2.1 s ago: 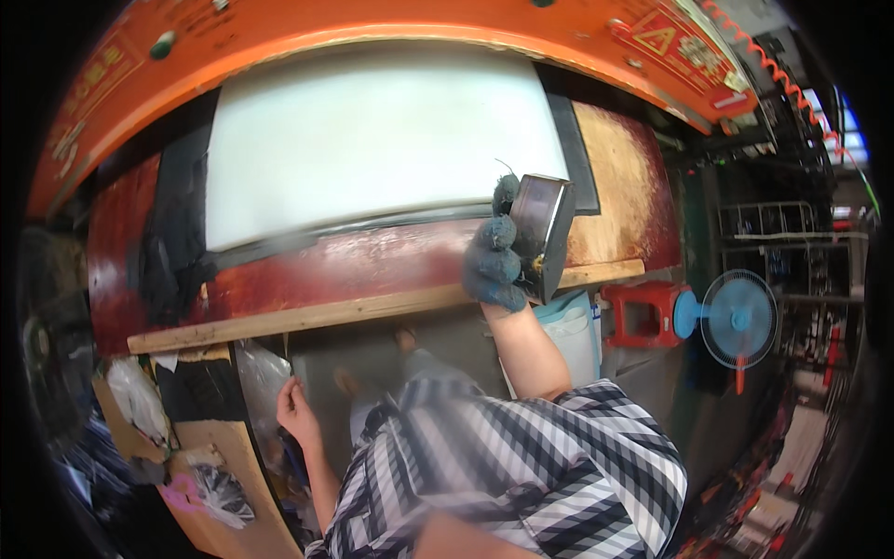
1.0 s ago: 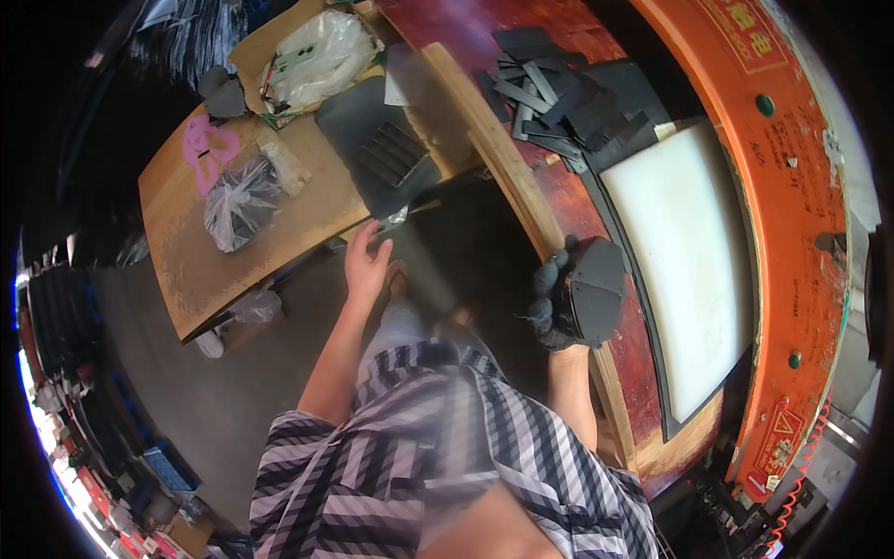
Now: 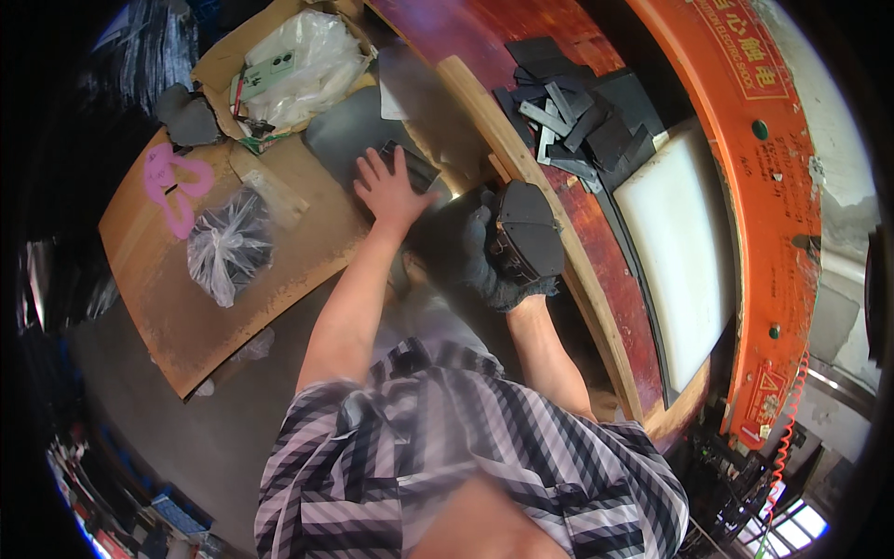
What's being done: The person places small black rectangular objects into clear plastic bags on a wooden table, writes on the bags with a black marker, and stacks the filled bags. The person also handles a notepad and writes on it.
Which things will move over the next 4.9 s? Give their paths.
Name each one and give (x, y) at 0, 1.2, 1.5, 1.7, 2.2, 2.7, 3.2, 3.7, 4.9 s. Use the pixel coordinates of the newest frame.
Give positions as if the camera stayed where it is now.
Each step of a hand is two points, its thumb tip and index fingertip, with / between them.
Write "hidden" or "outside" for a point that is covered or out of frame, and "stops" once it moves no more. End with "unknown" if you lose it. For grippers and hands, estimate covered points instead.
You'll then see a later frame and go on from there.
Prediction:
metal cutting die: (528, 232) (355, 223) (262, 275) (197, 297) (139, 330) (81, 257) (73, 231) stops
stack of black rectangular pieces: (409, 169) (244, 278) (169, 337) (123, 327) (92, 227) (88, 236) stops
left hand: (434, 197)/(397, 147) (222, 332)/(233, 246) (169, 366)/(159, 301) (125, 342)/(116, 301) (105, 246)/(91, 204) (102, 290)/(87, 284) (124, 329)/(118, 324) (123, 327)/(117, 324) (228, 118)/(234, 112)
right hand: (479, 233)/(491, 217) (361, 223)/(347, 184) (279, 252)/(275, 228) (208, 274)/(221, 259) (133, 323)/(160, 288) (92, 242)/(102, 230) (81, 221)/(90, 184) (183, 209)/(196, 195) (286, 117)/(297, 120)

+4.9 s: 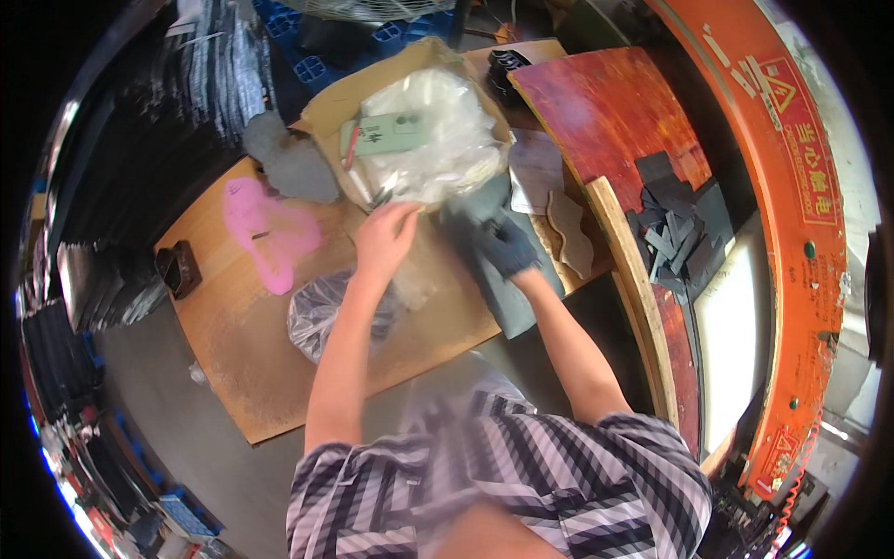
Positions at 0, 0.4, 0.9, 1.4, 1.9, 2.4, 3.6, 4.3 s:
black marker: (492, 228) (559, 291) (516, 191) (405, 143) (553, 188) (567, 289) (732, 384) (724, 395)
clear plastic bag: hidden hidden (405, 177) (363, 192) (316, 341) (302, 326) (723, 300) (696, 321)
dark gray sheet: (500, 266) (500, 266) (500, 266) (500, 266) (497, 255) (503, 242) (689, 349) (712, 359)
left hand: (412, 219)/(414, 212) (441, 189)/(433, 188) (388, 152)/(391, 156) (306, 242)/(300, 248) (241, 390)/(244, 385) (267, 350)/(268, 333) (706, 377)/(718, 360) (687, 337)/(700, 312)
right hand: (462, 223)/(468, 224) (532, 287)/(528, 291) (479, 205)/(484, 202) (414, 167)/(417, 149) (508, 203)/(508, 195) (541, 293)/(543, 295) (723, 381)/(721, 382) (713, 386)/(714, 383)

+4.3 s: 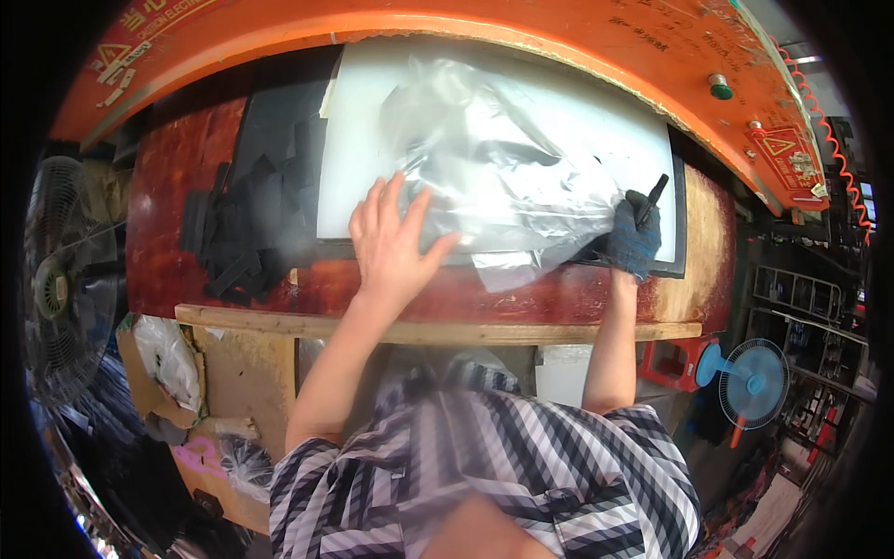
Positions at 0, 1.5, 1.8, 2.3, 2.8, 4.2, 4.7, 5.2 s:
black marker: (652, 197) (474, 321) (576, 369) (531, 211) (531, 223) (499, 210) (506, 219) (519, 220)
clear plastic bag: (496, 175) (479, 188) (479, 188) (465, 180) (456, 179) stops
left hand: (449, 235)/(426, 191) (470, 328)/(462, 317) (377, 281)/(359, 285) (429, 219)/(440, 200) (423, 219)/(435, 198) (420, 205)/(433, 197) (421, 206)/(436, 198) unknown
right hand: (621, 205)/(623, 198) (475, 351)/(472, 335) (557, 335)/(579, 316) (502, 213)/(504, 203) (485, 229)/(491, 224) (475, 208)/(477, 204) (478, 216)/(481, 203) (484, 221)/(491, 205)

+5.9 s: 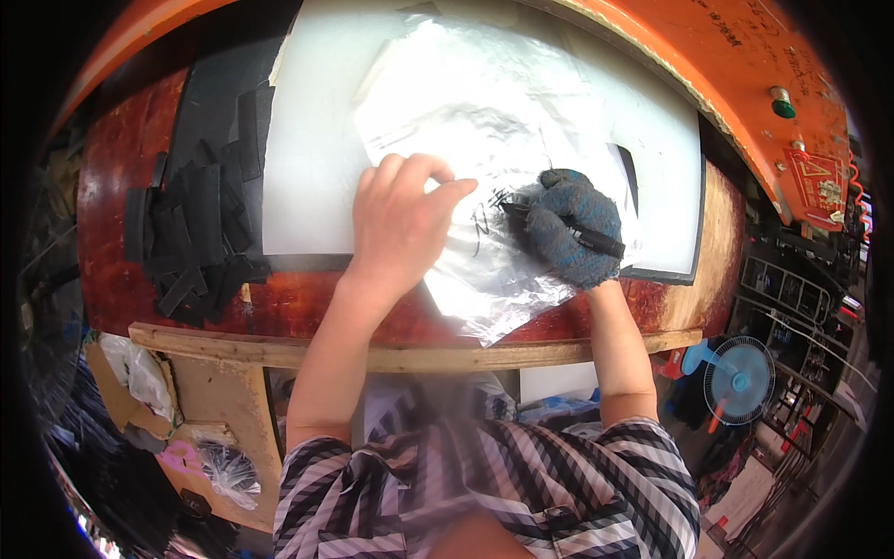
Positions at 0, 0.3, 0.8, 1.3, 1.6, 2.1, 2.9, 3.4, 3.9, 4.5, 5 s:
black marker: (566, 229) (573, 234) (579, 236) (634, 212) (616, 216) (599, 211) (602, 215) (603, 210) (609, 212) stops
right hand: (531, 223)/(535, 205) (526, 229)/(532, 205) (536, 228)/(543, 205) (616, 193)/(609, 189) (592, 196)/(589, 196) (574, 195)/(570, 191) (570, 198)/(572, 197) (576, 196)/(577, 191) (576, 194)/(577, 193) (579, 186)/(580, 181) (580, 188)/(583, 187)

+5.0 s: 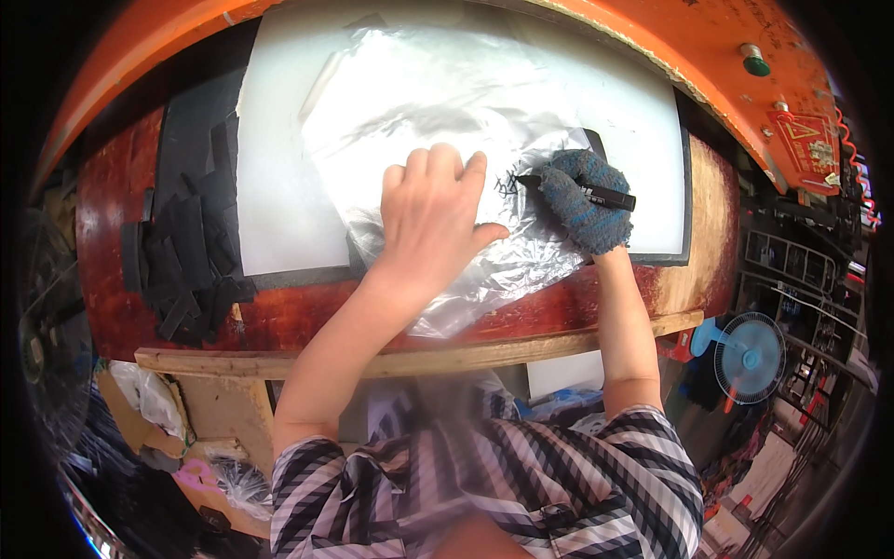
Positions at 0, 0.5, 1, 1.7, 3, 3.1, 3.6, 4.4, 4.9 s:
black marker: (577, 191) (578, 194) (581, 196) (588, 202) (593, 192) (591, 193) (601, 192) (590, 217) (545, 241)
right hand: (543, 177)/(548, 176) (549, 179)/(549, 173) (548, 180)/(551, 175) (553, 184)/(554, 181) (567, 172)/(565, 172) (565, 174)/(564, 170) (573, 171)/(572, 170) (581, 205)/(564, 198) (511, 235)/(504, 220)

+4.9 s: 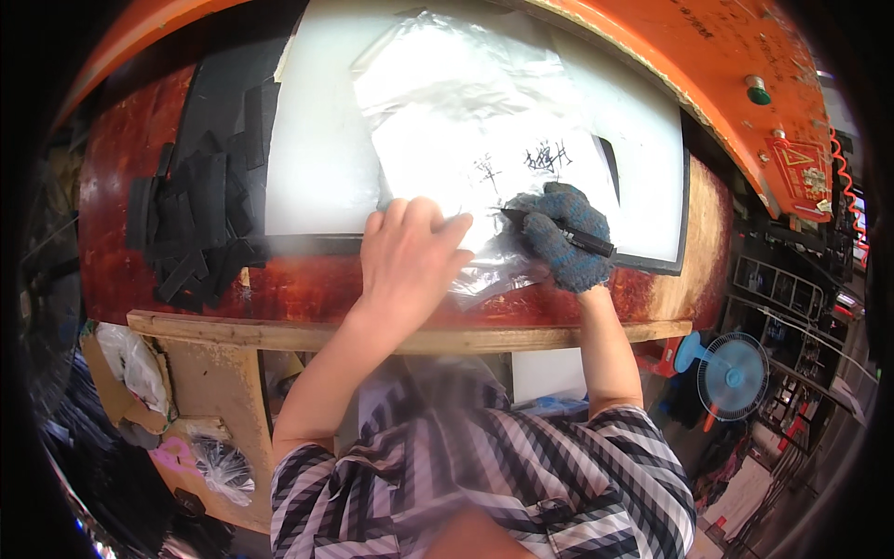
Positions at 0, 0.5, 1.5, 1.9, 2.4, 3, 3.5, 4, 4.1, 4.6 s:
black marker: (560, 232) (563, 230) (577, 220) (581, 222) (592, 229) (596, 230) (599, 255) (465, 289) (454, 281) (337, 355)
left hand: (460, 256)/(466, 222) (463, 258)/(466, 216) (460, 258)/(465, 216) (459, 259)/(465, 216) (459, 258)/(465, 215) (458, 258)/(463, 216) (387, 214)/(445, 161) (311, 305)/(352, 191) (346, 301)/(358, 216) (312, 370)/(313, 343)
right hand: (530, 224)/(524, 210) (527, 221)/(525, 209) (551, 208)/(550, 209) (552, 203)/(553, 209) (557, 214)/(558, 212) (563, 211)/(563, 212) (600, 245)/(572, 225) (420, 289)/(413, 259) (408, 299)/(404, 276) (353, 353)/(337, 339)

